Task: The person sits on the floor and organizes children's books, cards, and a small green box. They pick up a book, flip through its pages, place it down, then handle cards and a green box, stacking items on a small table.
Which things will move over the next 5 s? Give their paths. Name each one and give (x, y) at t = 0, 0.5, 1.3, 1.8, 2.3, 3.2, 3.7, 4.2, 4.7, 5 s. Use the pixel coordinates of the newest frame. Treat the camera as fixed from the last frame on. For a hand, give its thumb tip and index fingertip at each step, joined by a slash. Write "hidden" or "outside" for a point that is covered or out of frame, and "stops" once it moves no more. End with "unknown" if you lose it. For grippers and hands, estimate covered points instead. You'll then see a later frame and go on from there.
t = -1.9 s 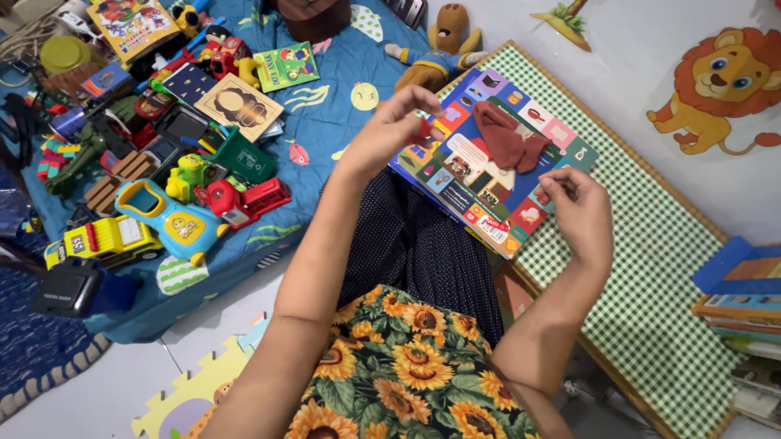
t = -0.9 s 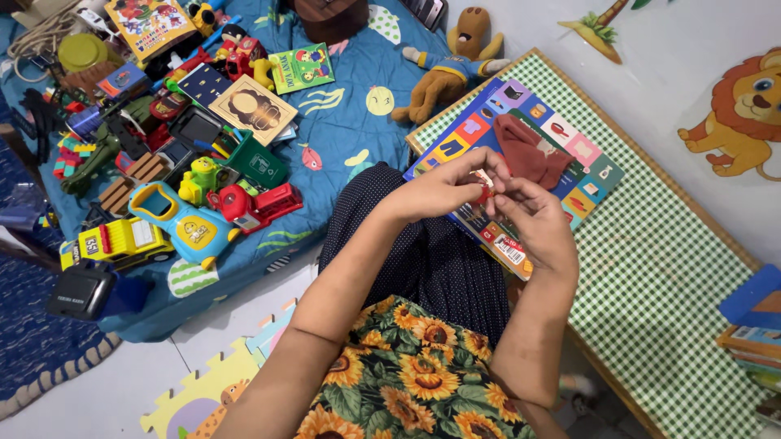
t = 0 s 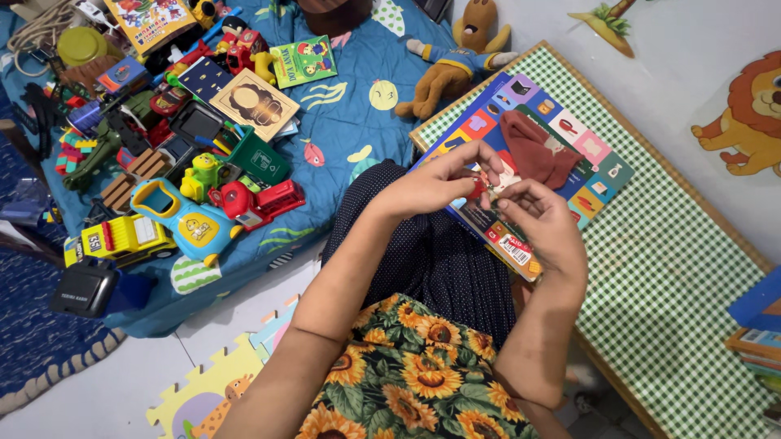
rubber band with small red piece: (478, 187) (452, 171) (447, 171) (437, 172) (431, 174) (467, 225) (503, 206) (510, 170) (507, 185) (500, 192)
left hand: (475, 189)/(499, 171) (449, 169)/(472, 149) (448, 169)/(466, 149) (433, 172)/(453, 151) (426, 173)/(447, 152) (462, 229)/(491, 206) (494, 203)/(512, 209) (490, 178)/(506, 139) (479, 168)/(496, 151) (482, 168)/(500, 176)
right hand: (502, 204)/(502, 197) (535, 206)/(531, 203) (539, 201)/(535, 197) (581, 197)/(583, 201) (535, 209)/(533, 209) (559, 144)/(563, 152) (535, 135)/(540, 142) (550, 152)/(550, 158) (538, 176)/(532, 181) (556, 169)/(544, 176)

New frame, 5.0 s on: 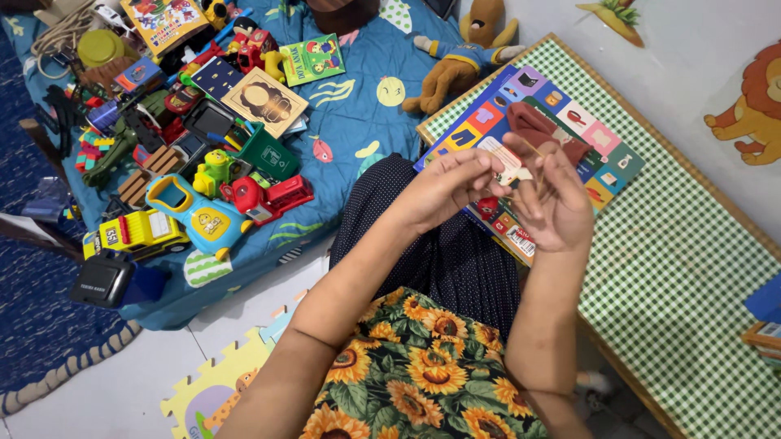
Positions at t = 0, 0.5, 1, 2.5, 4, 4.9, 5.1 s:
rubber band with small red piece: (500, 183) (505, 175) (505, 179) (553, 197) (608, 186) (595, 189) (597, 193)
left hand: (482, 159)/(500, 168) (491, 152)/(511, 166) (506, 165)/(517, 178) (543, 182)/(557, 189) (607, 191)/(601, 179) (592, 183)/(598, 188) (591, 188)/(597, 194)
right hand: (556, 159)/(544, 166) (529, 164)/(521, 155) (514, 168)/(511, 165) (568, 184)/(568, 179) (602, 199)/(623, 180) (601, 206)/(602, 195) (608, 203)/(612, 197)

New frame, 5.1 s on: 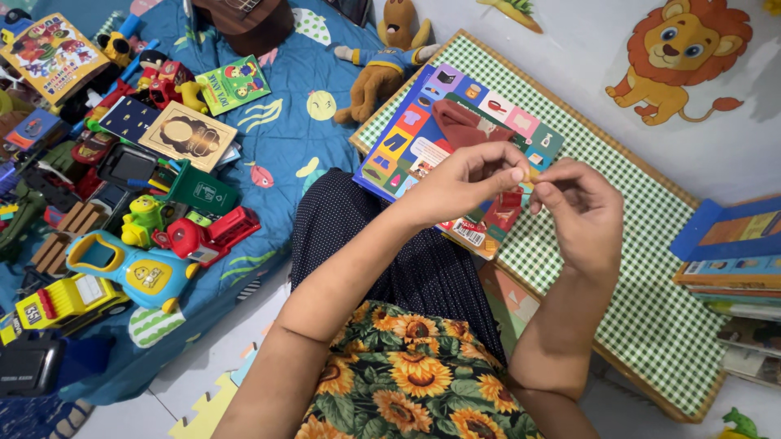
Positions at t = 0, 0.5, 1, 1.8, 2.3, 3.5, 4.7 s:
rubber band with small red piece: (528, 178) (529, 184) (510, 171) (498, 187) (495, 195) (495, 200) (516, 209)
left hand: (521, 175)/(528, 179) (516, 189)/(517, 201) (468, 134)/(491, 132) (494, 176)/(506, 164) (495, 189)/(504, 180) (489, 194)/(492, 194) (508, 204)/(511, 203)
right hand: (540, 186)/(542, 180) (540, 181)/(542, 178) (521, 181)/(526, 175) (498, 178)/(504, 171) (499, 187)/(500, 183) (502, 185)/(505, 182) (531, 207)/(531, 205)

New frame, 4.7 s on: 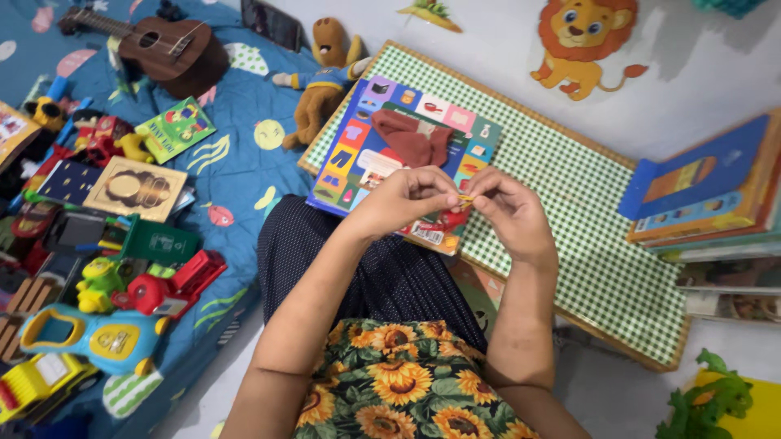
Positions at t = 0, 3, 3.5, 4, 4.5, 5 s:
reddish-brown cloth: (411, 139) (411, 139) (411, 139) (411, 139) (411, 139) (396, 140)
left hand: (453, 202)/(456, 200) (450, 174)/(454, 166) (446, 174)/(450, 168) (439, 176)/(445, 169) (406, 168)/(407, 159) (328, 166)/(320, 152)

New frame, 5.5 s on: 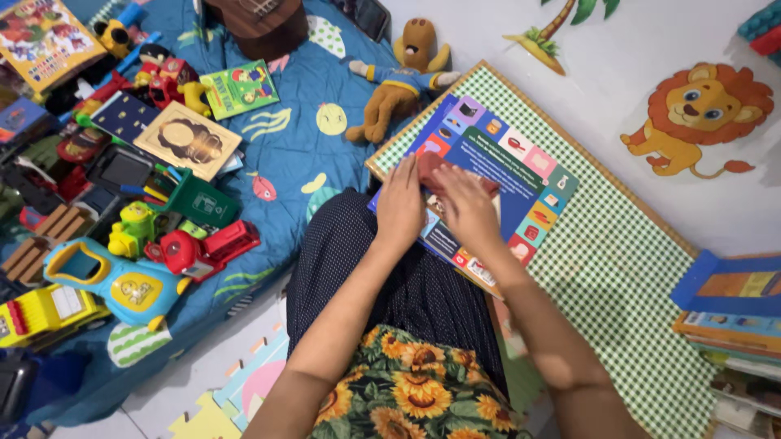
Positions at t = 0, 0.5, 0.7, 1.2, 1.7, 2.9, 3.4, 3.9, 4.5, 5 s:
reddish-brown cloth: (447, 176) (458, 185) (498, 198) (507, 246) (515, 203) (401, 127) (400, 125) (413, 133) (483, 149) (461, 217)
small green children's book: (239, 89) (239, 89) (239, 89) (239, 89) (239, 89) (239, 89) (238, 106) (295, 138) (417, 196) (466, 194)
left hand: (418, 189)/(415, 159) (416, 190)/(414, 162) (417, 190)/(414, 163) (426, 189)/(422, 168) (401, 194)/(397, 177) (242, 118)/(245, 114) (251, 119)/(249, 118) (301, 161)/(298, 154) (397, 207)/(403, 198) (452, 219)/(453, 201)
right hand: (448, 191)/(443, 166) (460, 210)/(453, 183) (500, 225)/(500, 197) (505, 267)/(512, 241) (515, 217)/(517, 192) (419, 154)/(423, 128) (417, 152)/(420, 126) (427, 154)/(429, 130) (489, 159)/(501, 140) (455, 229)/(460, 195)

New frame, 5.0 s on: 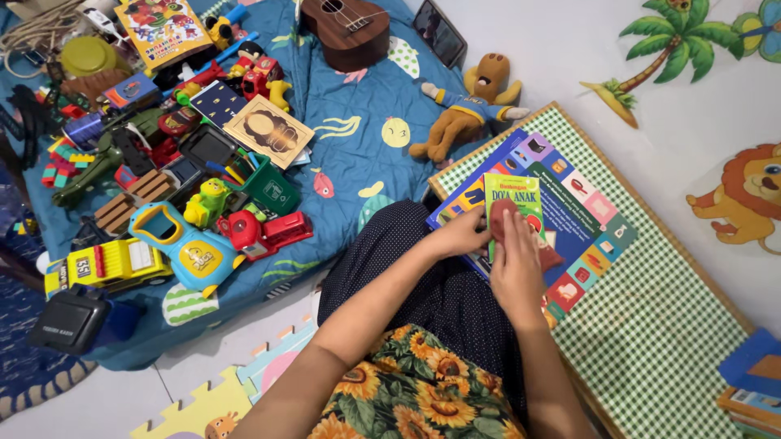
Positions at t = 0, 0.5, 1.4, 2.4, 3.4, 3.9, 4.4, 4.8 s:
reddish-brown cloth: (512, 227) (508, 204) (518, 192) (643, 280) (533, 232) (517, 220) (540, 163) (534, 157)
small green children's book: (514, 210) (514, 214) (500, 214) (539, 220) stops
left hand: (495, 232)/(498, 215) (489, 233)/(490, 220) (485, 218)/(493, 209) (522, 245)/(545, 230) (485, 260)/(500, 239) (486, 260)/(501, 237) (454, 239)/(464, 220) (296, 155)/(298, 154)
right hand: (501, 240)/(512, 208) (498, 214)/(500, 187) (504, 206)/(502, 179) (657, 289)/(678, 269) (517, 250)/(518, 221) (510, 234)/(512, 207) (530, 172)/(542, 148) (527, 171)/(536, 148)

